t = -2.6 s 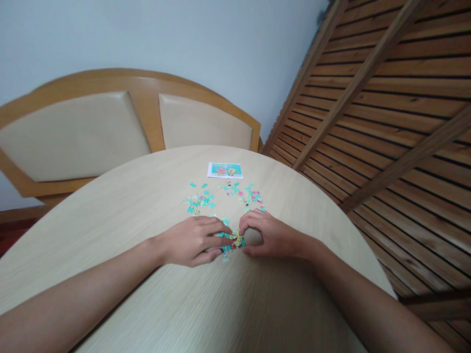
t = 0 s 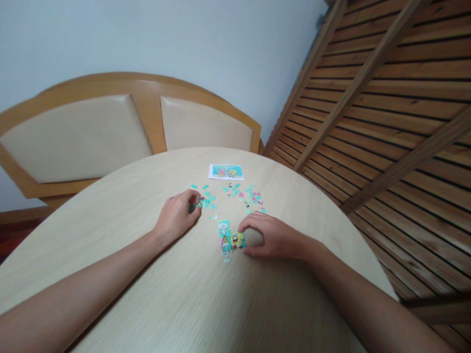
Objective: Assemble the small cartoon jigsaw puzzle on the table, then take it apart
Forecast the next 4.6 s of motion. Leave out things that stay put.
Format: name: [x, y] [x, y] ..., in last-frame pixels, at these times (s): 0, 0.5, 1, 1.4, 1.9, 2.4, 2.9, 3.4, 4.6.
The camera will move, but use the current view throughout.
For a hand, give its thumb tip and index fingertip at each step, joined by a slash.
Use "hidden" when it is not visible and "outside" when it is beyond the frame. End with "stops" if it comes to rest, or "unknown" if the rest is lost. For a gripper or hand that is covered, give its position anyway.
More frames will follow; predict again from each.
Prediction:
turquoise and yellow puzzle piece: [200, 201] [209, 207] [229, 228] [231, 229] [234, 229] [242, 226] [246, 230] [246, 235] [243, 239]
left hand: [198, 206]/[200, 199] [208, 211]/[212, 204] [226, 230]/[228, 222] [228, 232]/[230, 227] [228, 234]/[235, 230] [228, 248]/[240, 246] [227, 251]/[238, 250] stops
right hand: [245, 252]/[239, 235] [240, 248]/[238, 237] [230, 234]/[232, 231] [234, 229]/[234, 231] [234, 230]/[232, 230] [247, 225]/[243, 224] [251, 230]/[241, 228] [248, 234]/[245, 235] [246, 242]/[247, 244]

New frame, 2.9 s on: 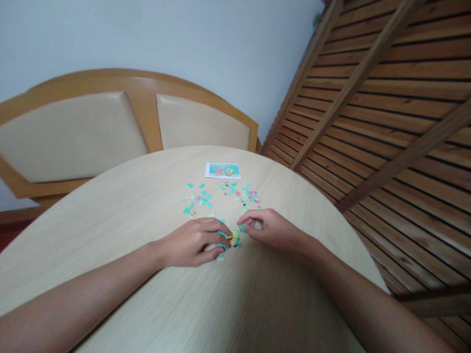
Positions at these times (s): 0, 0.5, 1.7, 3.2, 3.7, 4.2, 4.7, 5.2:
turquoise and yellow puzzle piece: [242, 228] [242, 234] [240, 238] stops
left hand: [223, 250]/[234, 249] [222, 250]/[234, 249] [223, 250]/[234, 249] [223, 249]/[233, 249] [213, 221]/[220, 219] [200, 210]/[207, 199] [197, 209]/[204, 203] [207, 215]/[210, 207]
right hand: [247, 229]/[238, 226] [245, 232]/[241, 233] [242, 240]/[244, 242] [248, 213]/[239, 208] [245, 216]/[239, 207] [246, 214]/[241, 199] [231, 205]/[230, 192] [228, 213]/[225, 196]

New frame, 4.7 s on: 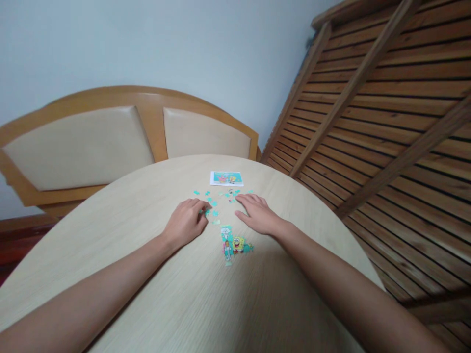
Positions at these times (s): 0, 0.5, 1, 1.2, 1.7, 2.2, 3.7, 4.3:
partly assembled cartoon puzzle: [233, 245] [233, 245] [233, 245] [235, 246] [235, 235] [235, 231] stops
puzzle piece with black patch: [231, 192] [228, 197] [236, 208] [240, 213] [250, 226] [248, 227] [240, 238] [238, 245]
left hand: [203, 215]/[210, 210] [213, 221]/[215, 213] [222, 243]/[232, 236] [222, 250]/[231, 245] [223, 240]/[230, 236] [224, 243]/[234, 238] [224, 245]/[233, 241] [224, 246]/[233, 242]
right hand: [236, 212]/[234, 199] [232, 219]/[230, 203] [228, 211]/[225, 199] [239, 219]/[233, 215] [252, 228]/[246, 219] [251, 227]/[246, 227] [242, 244]/[239, 237] [240, 248]/[238, 246]

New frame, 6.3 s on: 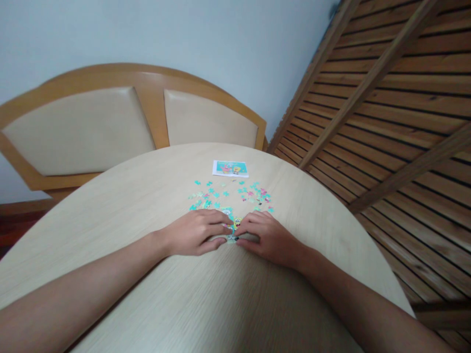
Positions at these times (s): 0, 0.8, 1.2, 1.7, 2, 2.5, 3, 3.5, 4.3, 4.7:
turquoise puzzle piece with black spot: [260, 204] [260, 204] [260, 204] [261, 205] [261, 205] [266, 219] [252, 246] [254, 250] [252, 247] [250, 247]
right hand: [236, 243]/[235, 238] [240, 242]/[235, 239] [242, 244]/[236, 244] [261, 209]/[253, 207] [265, 210]/[260, 209] [271, 225]/[271, 233] [259, 255]/[259, 260] [256, 257]/[251, 248] stops

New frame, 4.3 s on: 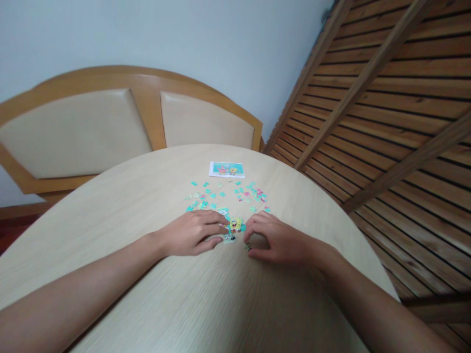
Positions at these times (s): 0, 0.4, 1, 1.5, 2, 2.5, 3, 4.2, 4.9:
turquoise puzzle piece with black spot: [248, 246] [247, 246] [241, 240] stops
left hand: [222, 240]/[231, 235] [221, 240]/[231, 235] [221, 240]/[232, 234] [221, 240]/[231, 235] [221, 240]/[230, 234] [221, 240]/[230, 235] [221, 240]/[230, 235] [201, 203]/[204, 199] [210, 212]/[216, 209]
right hand: [250, 254]/[246, 245] [249, 253]/[245, 245] [243, 244]/[239, 234] [238, 242]/[237, 233] [238, 243]/[237, 234] [236, 242]/[241, 239] [238, 243]/[241, 242] [241, 242]/[235, 223] [240, 243]/[234, 224]

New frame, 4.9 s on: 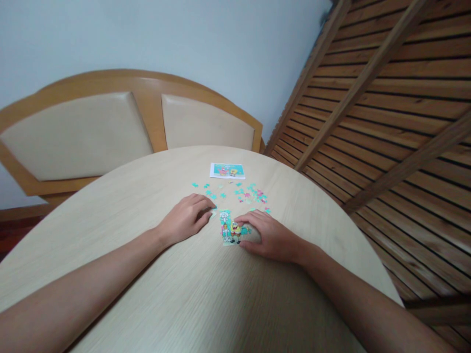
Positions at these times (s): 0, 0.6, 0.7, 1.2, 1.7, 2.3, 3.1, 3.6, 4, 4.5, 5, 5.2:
partly assembled cartoon puzzle: [232, 228] [232, 228] [232, 228] [232, 228] [232, 228] [232, 228] [234, 231] [241, 245] [242, 249] stops
pale turquoise puzzle piece: [213, 212] [220, 218] [221, 218] [222, 218] [222, 218] [222, 218] hidden hidden hidden hidden hidden hidden
light green puzzle piece: hidden hidden hidden hidden hidden [252, 213] [252, 219] [253, 222] [246, 224] [232, 226] [227, 224] [227, 225]
left hand: [211, 213]/[216, 210] [213, 222]/[225, 226] [213, 221]/[225, 224] [212, 222]/[223, 225] [213, 222]/[224, 225] [212, 222]/[223, 225] [215, 225]/[226, 227] [220, 240]/[236, 244] [224, 238]/[236, 241] [230, 227]/[233, 226] [226, 226]/[229, 224] [226, 227]/[229, 225]
right hand: [240, 244]/[235, 225] [241, 245]/[234, 225] [241, 245]/[235, 226] [241, 246]/[235, 227] [253, 213]/[256, 197] [253, 216]/[251, 205] [256, 223]/[253, 219] [256, 226]/[254, 221] [251, 223]/[248, 224] [236, 227]/[235, 225] [237, 242]/[235, 229] [236, 243]/[234, 230]

